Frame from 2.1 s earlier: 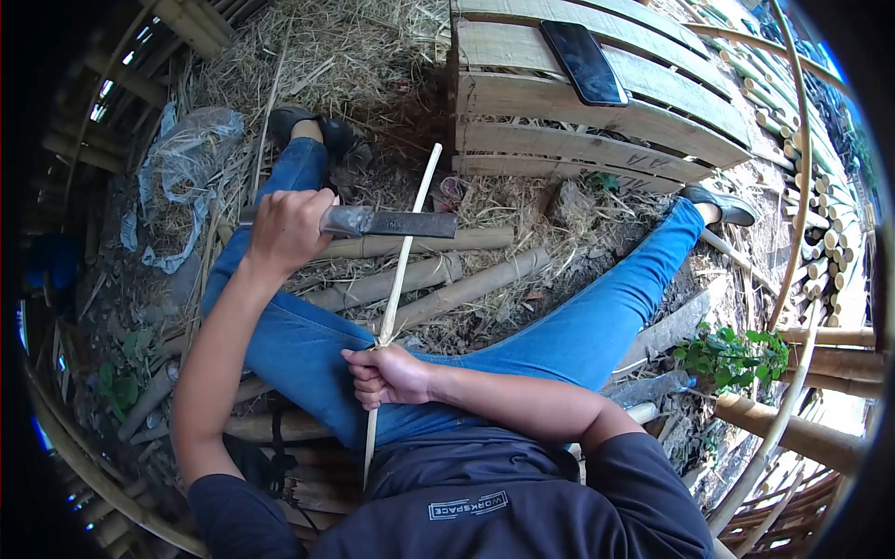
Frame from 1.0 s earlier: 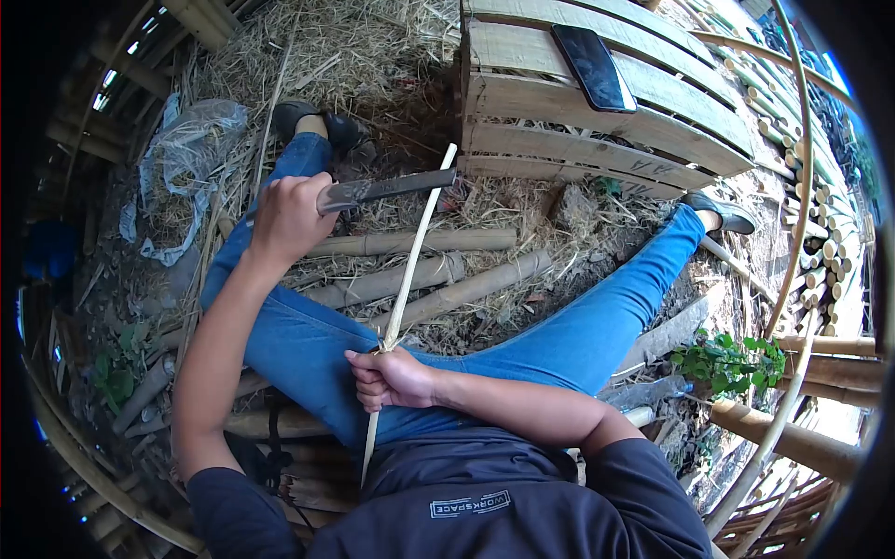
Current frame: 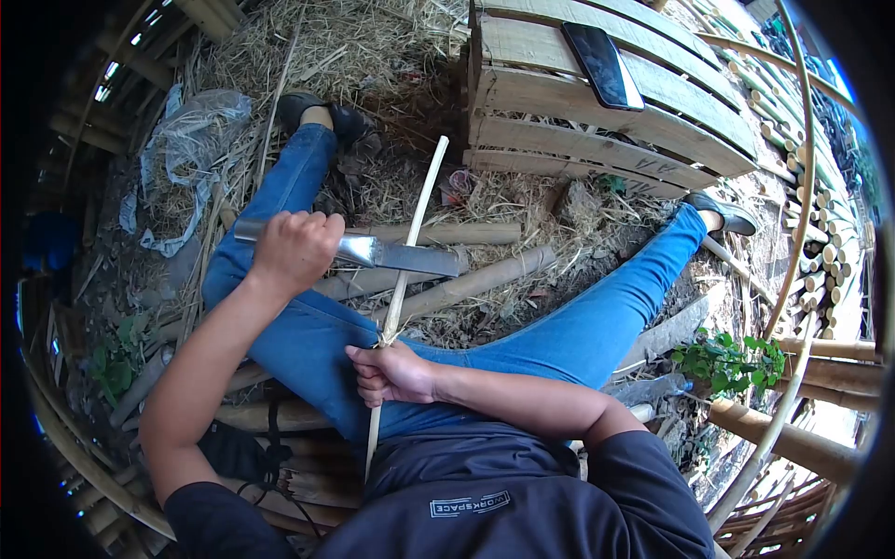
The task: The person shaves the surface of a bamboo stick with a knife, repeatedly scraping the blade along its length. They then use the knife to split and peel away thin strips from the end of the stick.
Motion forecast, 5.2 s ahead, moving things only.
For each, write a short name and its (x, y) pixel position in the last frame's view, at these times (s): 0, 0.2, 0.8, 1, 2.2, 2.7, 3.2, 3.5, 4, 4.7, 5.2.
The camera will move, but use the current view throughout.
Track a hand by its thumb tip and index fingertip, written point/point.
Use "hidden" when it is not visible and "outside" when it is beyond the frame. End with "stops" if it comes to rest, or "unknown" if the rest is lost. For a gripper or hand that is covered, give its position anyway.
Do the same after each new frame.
metal knife: (357, 249) (353, 187) (354, 292) (352, 277) (373, 271) (370, 237) (381, 218) (379, 237) (390, 212) (399, 188) (400, 198)
thin pale bamboo stick: (393, 314) (392, 310) (394, 322) (392, 315) (406, 308) (409, 304) (416, 299) (426, 282) stops
left hand: (326, 233)/(323, 242) (320, 174)/(319, 177) (330, 274)/(327, 279) (330, 258)/(326, 265) (356, 251)/(353, 252) (345, 216)/(342, 224) (355, 204)/(360, 200) (359, 220)/(360, 218) (365, 206)/(366, 201) (375, 177)/(374, 181) (377, 190)/(378, 189)
right hand: (347, 346)/(376, 368) (346, 348)/(374, 369) (349, 343)/(379, 364) (350, 343)/(379, 362) (360, 326)/(393, 351) (358, 340)/(390, 363) (358, 345)/(393, 370) (379, 291)/(412, 321) (393, 256)/(422, 284) (404, 250)/(427, 277) (404, 249)/(426, 276)

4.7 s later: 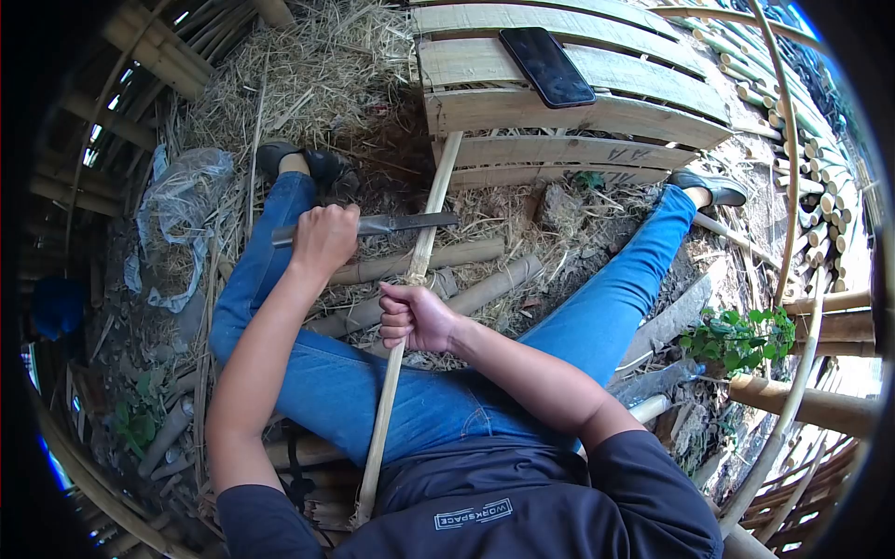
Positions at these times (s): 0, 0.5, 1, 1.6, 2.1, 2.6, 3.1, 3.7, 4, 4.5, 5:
metal knife: (371, 225) (373, 235) (380, 212) (372, 210) (396, 212) (378, 194) (368, 242) (366, 199) (355, 241) (380, 262) (391, 258)
left hand: (346, 219)/(347, 222) (350, 231)/(351, 229) (359, 200)/(357, 203) (353, 207)/(350, 203) (376, 198)/(372, 202) (358, 191)/(358, 186) (350, 226)/(350, 230) (353, 204)/(347, 203) (361, 245)/(350, 243) (391, 263)/(375, 262) (391, 254)/(385, 252)
right hand: (383, 283)/(407, 307) (383, 283)/(406, 306) (381, 288)/(403, 309) (382, 289)/(406, 311) (381, 293)/(404, 313) (382, 287)/(407, 313) (380, 295)/(411, 316) (382, 295)/(411, 318) (407, 281)/(401, 307) (397, 279)/(417, 310) (388, 291)/(413, 318)

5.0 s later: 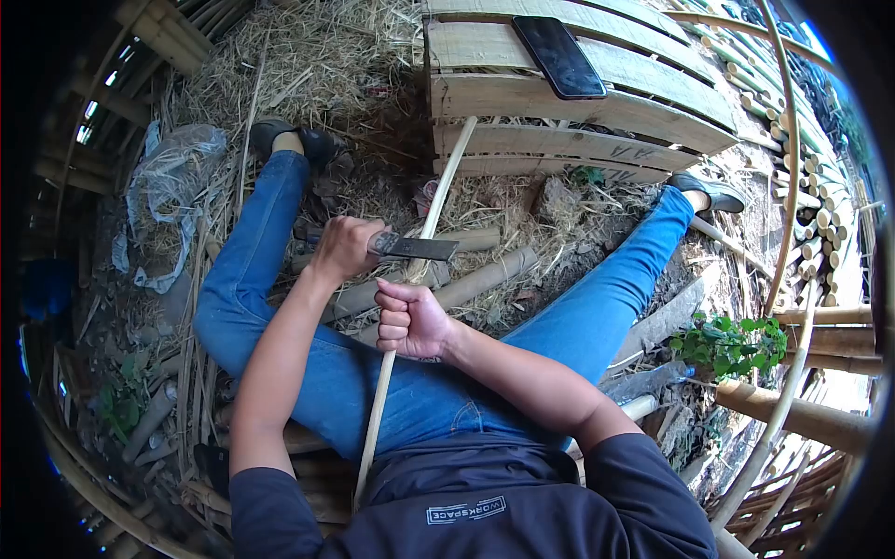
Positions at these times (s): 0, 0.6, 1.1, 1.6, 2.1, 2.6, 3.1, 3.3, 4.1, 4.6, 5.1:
metal knife: (385, 243) (397, 170) (379, 247) (383, 242) (402, 162) (375, 250) (387, 220) (392, 197) (388, 224) (390, 217) (379, 228)
left hand: (385, 239)/(379, 236) (381, 169)/(382, 163) (366, 253)/(359, 246) (372, 233)/(367, 232) (385, 160)/(383, 157) (360, 258)/(359, 248) (368, 219)/(366, 214) (376, 201)/(375, 197) (370, 222)/(368, 218) (377, 214)/(376, 208) (367, 229)/(365, 222)
right hand: (381, 277)/(405, 306) (381, 283)/(407, 311) (380, 282)/(407, 311) (380, 282)/(406, 310) (379, 282)/(406, 310) (376, 285)/(404, 312) (377, 285)/(404, 311) (375, 288)/(402, 314) (377, 286)/(404, 311) (380, 281)/(405, 307) (371, 294)/(399, 318)

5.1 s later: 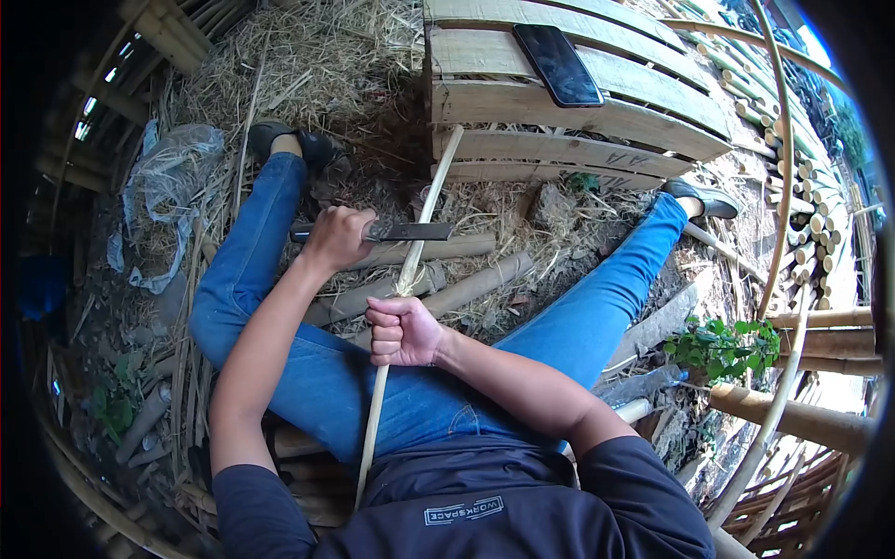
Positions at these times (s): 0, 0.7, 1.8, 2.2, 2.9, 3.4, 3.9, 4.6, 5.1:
metal knife: (378, 232) (387, 218) (376, 178) (362, 232) (379, 162) (356, 236) (384, 153) (354, 227) (358, 192)
left hand: (366, 232)/(364, 225) (372, 221)/(369, 218) (356, 174)/(356, 172) (341, 226)/(343, 222) (361, 153)/(363, 152) (342, 227)/(339, 227) (365, 149)/(364, 150) (332, 219)/(334, 217) (340, 192)/(339, 191)

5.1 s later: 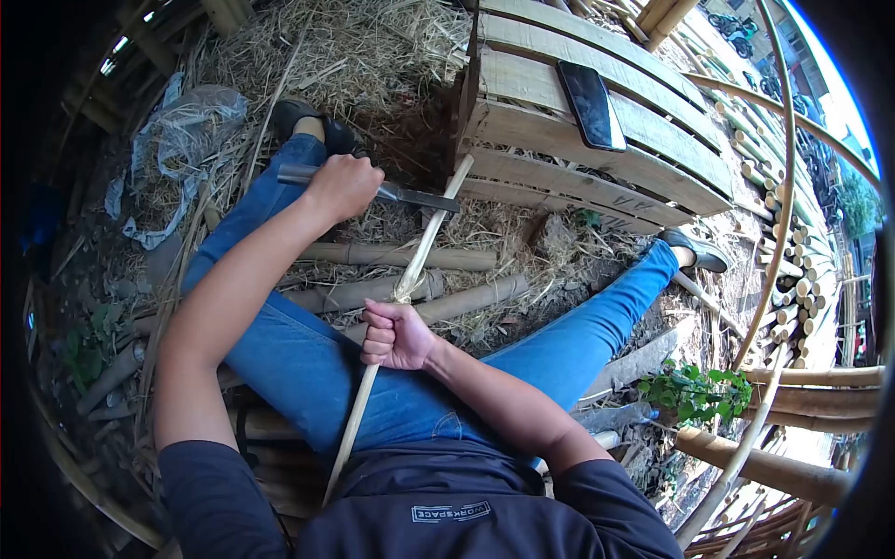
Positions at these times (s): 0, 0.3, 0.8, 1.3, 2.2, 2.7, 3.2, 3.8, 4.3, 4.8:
metal knife: (380, 189) (356, 219) (350, 251) (349, 248) (353, 239) (391, 242) (405, 217) (418, 186) (397, 229) (423, 185)
thin pale bamboo stick: (393, 313) (399, 312) (403, 313) (404, 309) (409, 305) (418, 309) (420, 304) (422, 305) (420, 306) (427, 303)
left hand: (363, 185)/(362, 184) (368, 223)/(348, 232) (375, 254)/(365, 281) (375, 256)/(366, 263) (372, 243)/(366, 245) (384, 246)/(373, 240) (385, 217)/(387, 211) (406, 173)/(402, 175) (378, 227)/(378, 221) (409, 187)/(408, 181)
right hand: (367, 298)/(389, 325) (377, 293)/(397, 324) (390, 275)/(408, 308) (392, 277)/(389, 300) (427, 283)/(406, 293) (406, 268)/(412, 311) (399, 276)/(416, 310) (399, 278)/(418, 309) (399, 281)/(418, 311) (398, 287)/(423, 314)

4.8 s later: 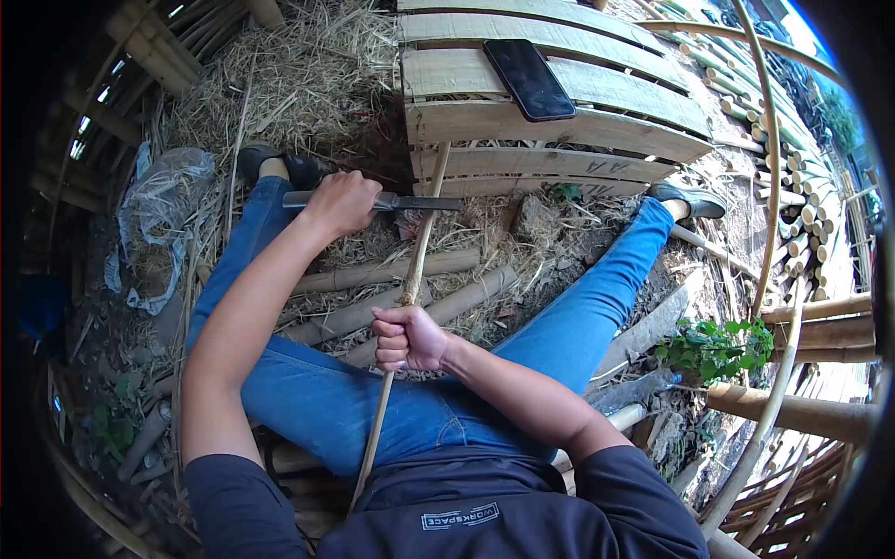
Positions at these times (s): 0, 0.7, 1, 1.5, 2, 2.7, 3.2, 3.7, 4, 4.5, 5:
metal knife: (380, 201) (387, 213) (383, 183) (387, 217) (384, 202) (374, 287) (381, 275) (370, 234) (370, 278) (370, 229) (379, 269)
left hand: (367, 207)/(365, 201) (372, 221)/(372, 214) (369, 191)/(368, 185) (376, 223)/(372, 218) (374, 209)/(369, 206) (362, 288)/(361, 282) (374, 279)/(370, 275) (358, 241)/(354, 233) (361, 277)/(360, 272) (357, 238)/(357, 230) (369, 271)/(367, 266)
right hand: (374, 308)/(402, 329) (375, 310)/(404, 332) (375, 311)/(405, 332) (372, 320)/(404, 339) stops

